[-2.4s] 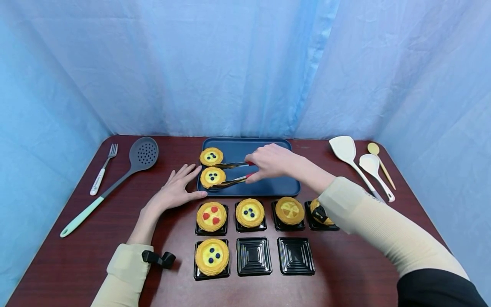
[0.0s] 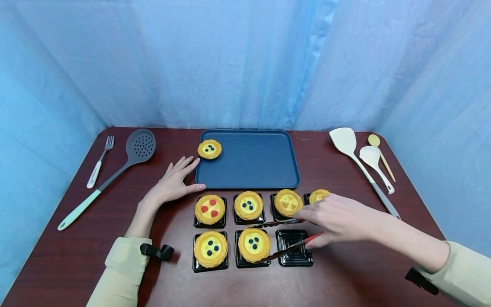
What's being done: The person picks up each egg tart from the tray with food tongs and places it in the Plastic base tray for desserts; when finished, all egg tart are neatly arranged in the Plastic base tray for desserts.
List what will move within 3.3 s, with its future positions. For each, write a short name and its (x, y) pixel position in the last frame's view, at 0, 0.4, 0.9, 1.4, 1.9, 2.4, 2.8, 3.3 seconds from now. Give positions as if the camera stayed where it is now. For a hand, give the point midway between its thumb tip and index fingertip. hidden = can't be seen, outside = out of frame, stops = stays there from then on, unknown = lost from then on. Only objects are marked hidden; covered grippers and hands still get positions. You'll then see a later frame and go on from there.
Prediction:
metal tongs with red handles: (295, 234) (295, 234) (294, 234) (294, 234) (295, 234) (297, 229) (288, 190) hidden
right hand: (304, 234) (303, 234) (303, 235) (303, 236) (303, 235) (302, 228) (292, 190) unknown

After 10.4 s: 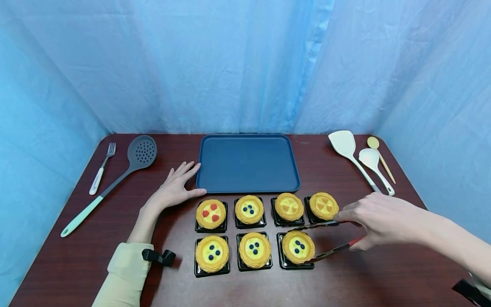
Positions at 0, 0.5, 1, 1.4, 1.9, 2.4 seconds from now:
metal tongs with red handles: (338, 236) (338, 237) (338, 238) (336, 224) (336, 161) (325, 161)
right hand: (345, 237) (344, 237) (344, 238) (339, 223) (338, 169) (330, 169)

